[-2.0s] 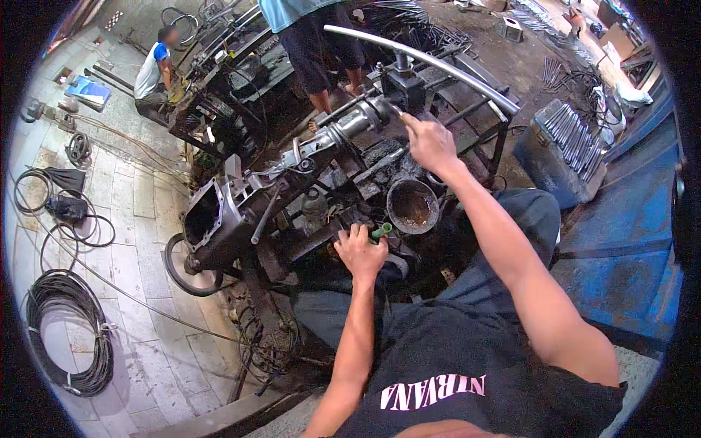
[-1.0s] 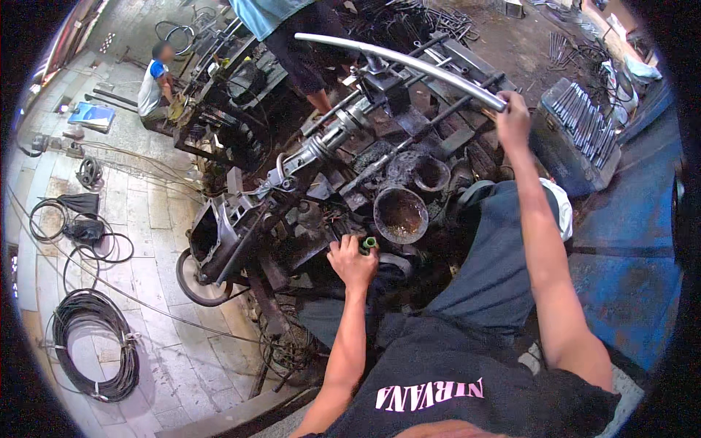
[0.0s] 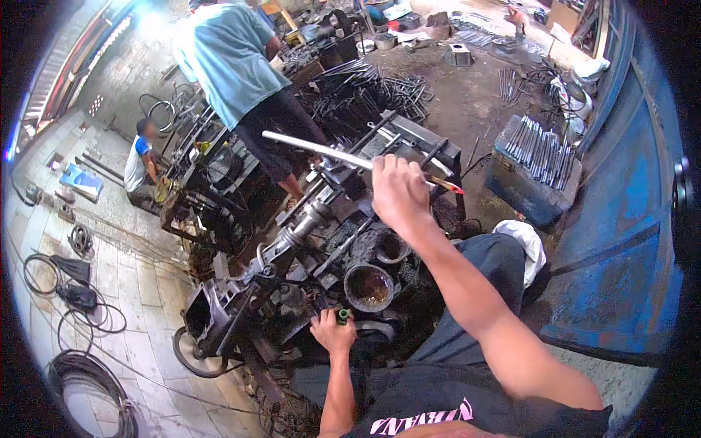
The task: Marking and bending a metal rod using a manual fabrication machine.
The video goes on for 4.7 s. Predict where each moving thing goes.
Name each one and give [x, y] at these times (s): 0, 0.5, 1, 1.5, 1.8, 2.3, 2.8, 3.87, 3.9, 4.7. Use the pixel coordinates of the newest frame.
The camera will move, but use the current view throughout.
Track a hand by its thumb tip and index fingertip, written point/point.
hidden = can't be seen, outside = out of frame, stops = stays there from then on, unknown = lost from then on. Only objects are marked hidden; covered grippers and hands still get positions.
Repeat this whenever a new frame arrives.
long silver vise handle bar: [353, 160] [354, 150] [354, 141] [352, 137] [353, 135] [351, 135] [353, 135] [355, 141] [356, 141] [358, 146]
green lever handle: [342, 316] [344, 315] [352, 312] [354, 311] [354, 310] [352, 311] [352, 311] [366, 316] stops
left hand: [349, 314]/[337, 314] [350, 310]/[339, 311] [355, 315]/[343, 309] [355, 315]/[344, 310] [355, 314]/[343, 309] [354, 315]/[343, 309] [353, 316]/[343, 309] [361, 315]/[338, 304] [359, 315]/[337, 305] [292, 123]/[289, 124]
right hand: [383, 178]/[383, 164] [387, 168]/[388, 159] [390, 160]/[394, 152] [394, 157]/[398, 145] [392, 157]/[398, 146] [391, 155]/[397, 144] [382, 153]/[395, 143] [378, 154]/[392, 147] [377, 155]/[391, 149] [394, 159]/[397, 160]

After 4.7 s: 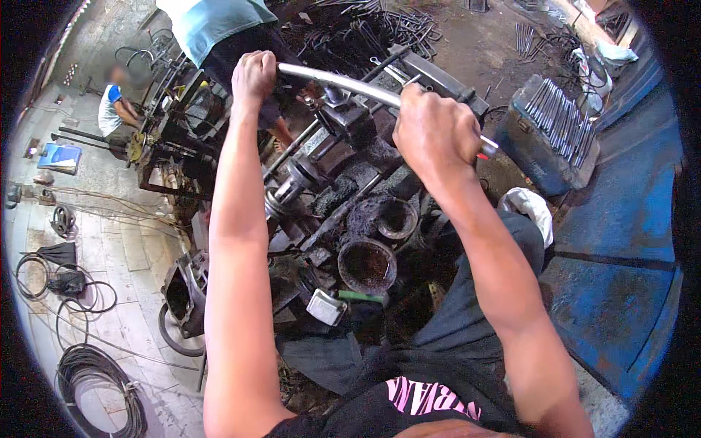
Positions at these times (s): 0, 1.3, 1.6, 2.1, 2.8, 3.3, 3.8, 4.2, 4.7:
long silver vise handle bar: [361, 88] [355, 69] [357, 66] [351, 71] [347, 91] [335, 70] [321, 105] [331, 107] [325, 70]
dark rod with threaded ends: hidden hidden hidden hidden [386, 103] [379, 106] [371, 104] [380, 101] [415, 83]
left hand: [273, 57]/[269, 59] [278, 66]/[274, 76] [280, 66]/[274, 77] [303, 100]/[302, 119] [351, 140]/[351, 137] [349, 75]/[315, 79] [302, 105]/[327, 52] [306, 95]/[329, 58] [336, 72]/[307, 84]
right hand: [414, 113]/[417, 114] [424, 81]/[428, 73] unknown

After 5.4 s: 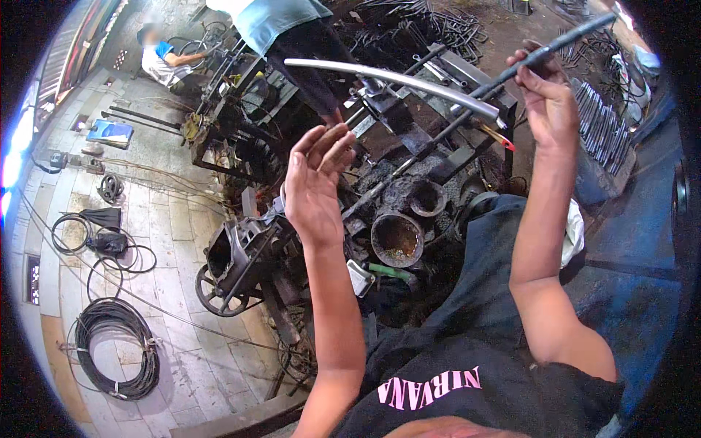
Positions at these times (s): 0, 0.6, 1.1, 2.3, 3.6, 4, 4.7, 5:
dark rod with threaded ends: [537, 56] [514, 69] [517, 74] [437, 92] [370, 153] [360, 147] [346, 174] [347, 171]
left hand: [292, 153]/[319, 125] [285, 166]/[321, 133] [294, 166]/[326, 134] [263, 178]/[301, 123] [343, 170]/[342, 137] [290, 178]/[303, 157] [275, 174]/[297, 155] [273, 166]/[296, 149]
right hand: [524, 68]/[524, 46] [541, 62]/[537, 53] [538, 61]/[537, 49] [478, 75]/[469, 65] [386, 141]/[376, 141] [412, 111]/[362, 131] [456, 83]/[386, 129] [460, 82]/[388, 132]

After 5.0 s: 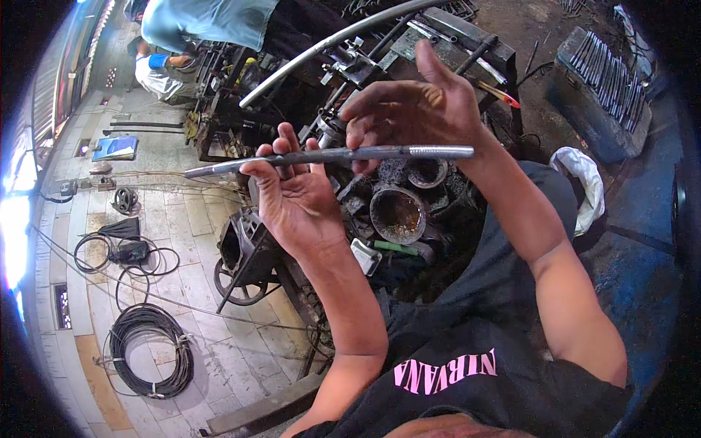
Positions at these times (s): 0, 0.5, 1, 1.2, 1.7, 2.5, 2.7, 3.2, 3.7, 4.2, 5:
dark rod with threaded ends: [326, 155] outside [632, 140] [645, 115] [638, 95] hidden hidden hidden hidden hidden hidden
left hand: [234, 173]/[257, 150] outside [604, 139]/[597, 133] [608, 165]/[602, 161] [594, 145]/[591, 147] [582, 137]/[573, 146] [579, 145]/[568, 149] [589, 156]/[574, 158] [601, 164]/[586, 163] [592, 161]/[576, 161] [598, 161]/[584, 160]
right hand: [421, 39]/[341, 115] [483, 27]/[476, 9] [625, 133]/[625, 138] [645, 105]/[649, 114] [588, 182]/[586, 182] unknown

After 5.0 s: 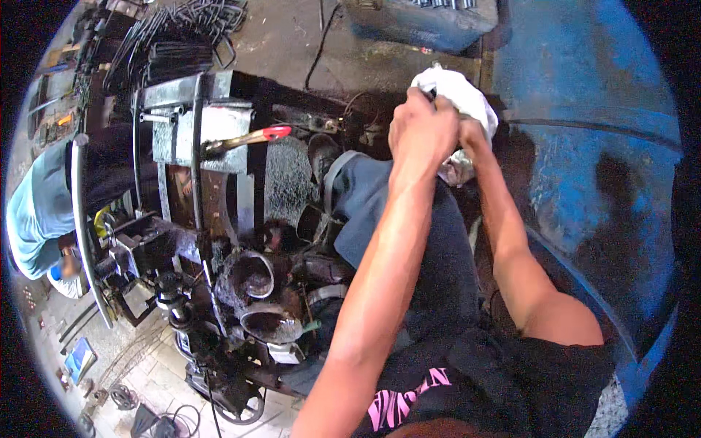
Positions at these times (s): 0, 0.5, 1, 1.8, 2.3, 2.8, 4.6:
rusty unthreaded metal rod: hidden [434, 96] [202, 330] [246, 378] [241, 382] [198, 353] [238, 347]
left hand: [424, 100]/[405, 106] [356, 106]/[358, 94] [146, 394]/[134, 352] [213, 409]/[208, 387] [204, 421]/[202, 397] [192, 402]/[187, 382] [220, 395]/[188, 380]
right hand: [440, 122]/[436, 117] [438, 157]/[425, 136] [301, 342]/[276, 328] [298, 345]/[286, 339] [293, 342]/[282, 334] [209, 272]/[207, 282] [230, 185]/[174, 234]

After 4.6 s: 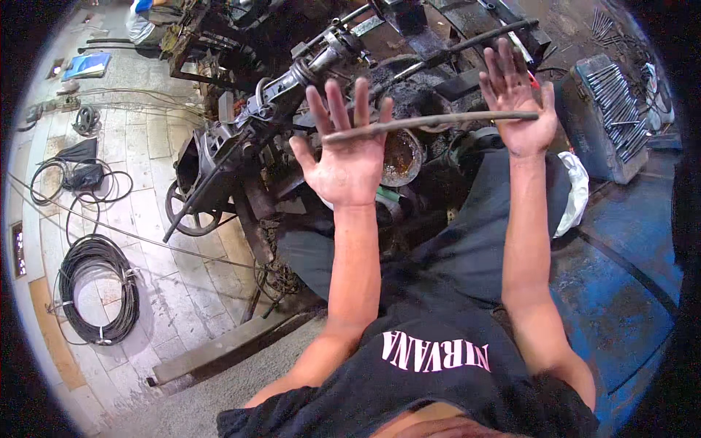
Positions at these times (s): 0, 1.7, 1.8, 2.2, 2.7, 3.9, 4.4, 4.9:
rusty unthreaded metal rod: [432, 120] [454, 8] [527, 6] [500, 3] outside [466, 0] [475, 1] outside
left hand: [292, 138]/[310, 88] outside outside outside outside outside outside outside
right hand: [552, 79]/[518, 46] outside outside outside outside outside outside outside

